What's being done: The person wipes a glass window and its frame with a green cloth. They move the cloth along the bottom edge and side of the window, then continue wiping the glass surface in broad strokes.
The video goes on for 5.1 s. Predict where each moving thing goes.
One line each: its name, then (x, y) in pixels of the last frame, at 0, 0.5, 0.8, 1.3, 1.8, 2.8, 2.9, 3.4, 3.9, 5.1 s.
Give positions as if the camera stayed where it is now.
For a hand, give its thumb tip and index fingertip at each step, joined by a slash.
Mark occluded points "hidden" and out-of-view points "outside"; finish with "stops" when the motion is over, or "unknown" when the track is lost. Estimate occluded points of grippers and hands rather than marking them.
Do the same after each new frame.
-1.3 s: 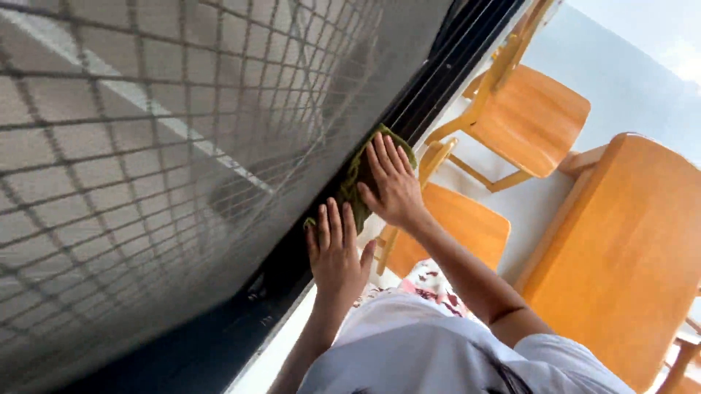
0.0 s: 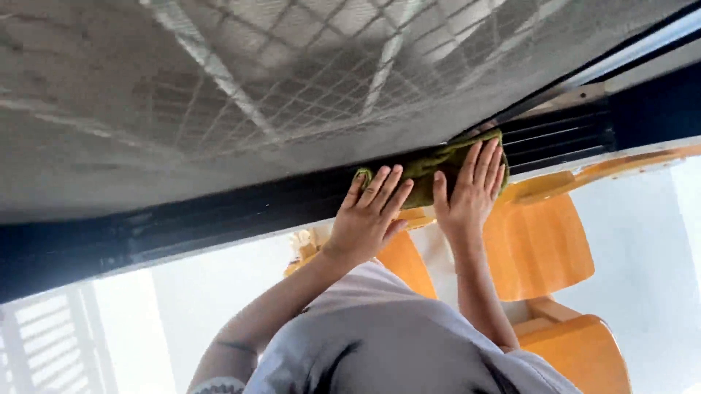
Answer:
green cloth: (430, 173) (291, 207) (294, 205) (342, 193) (304, 203) (307, 208) (288, 208) (230, 172) (255, 169) (375, 160)
left hand: (407, 218)/(411, 181) (259, 234)/(267, 217) (281, 232)/(286, 207) (324, 219)/(332, 196) (279, 225)/(292, 205) (279, 224)/(284, 213) (251, 229)/(255, 217) (203, 201)/(220, 190) (198, 231)/(234, 206) (352, 176)/(385, 170)
right hand: (433, 174)/(476, 142) (324, 222)/(323, 195) (300, 232)/(300, 195) (347, 209)/(363, 172) (320, 223)/(320, 190) (334, 215)/(334, 205) (328, 211)/(322, 204) (273, 186)/(256, 183) (299, 178)/(286, 165) (421, 153)/(407, 149)

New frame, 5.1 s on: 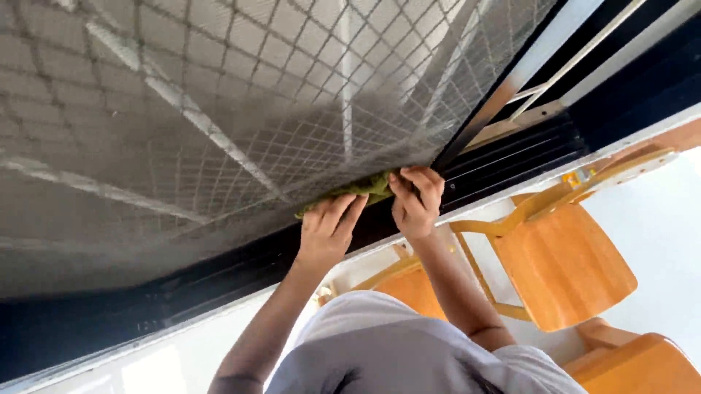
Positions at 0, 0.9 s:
green cloth: (361, 190) (393, 174)
left hand: (344, 207)/(370, 197) (363, 206)/(387, 198)
right hand: (400, 178)/(387, 177) (420, 185)/(428, 178)

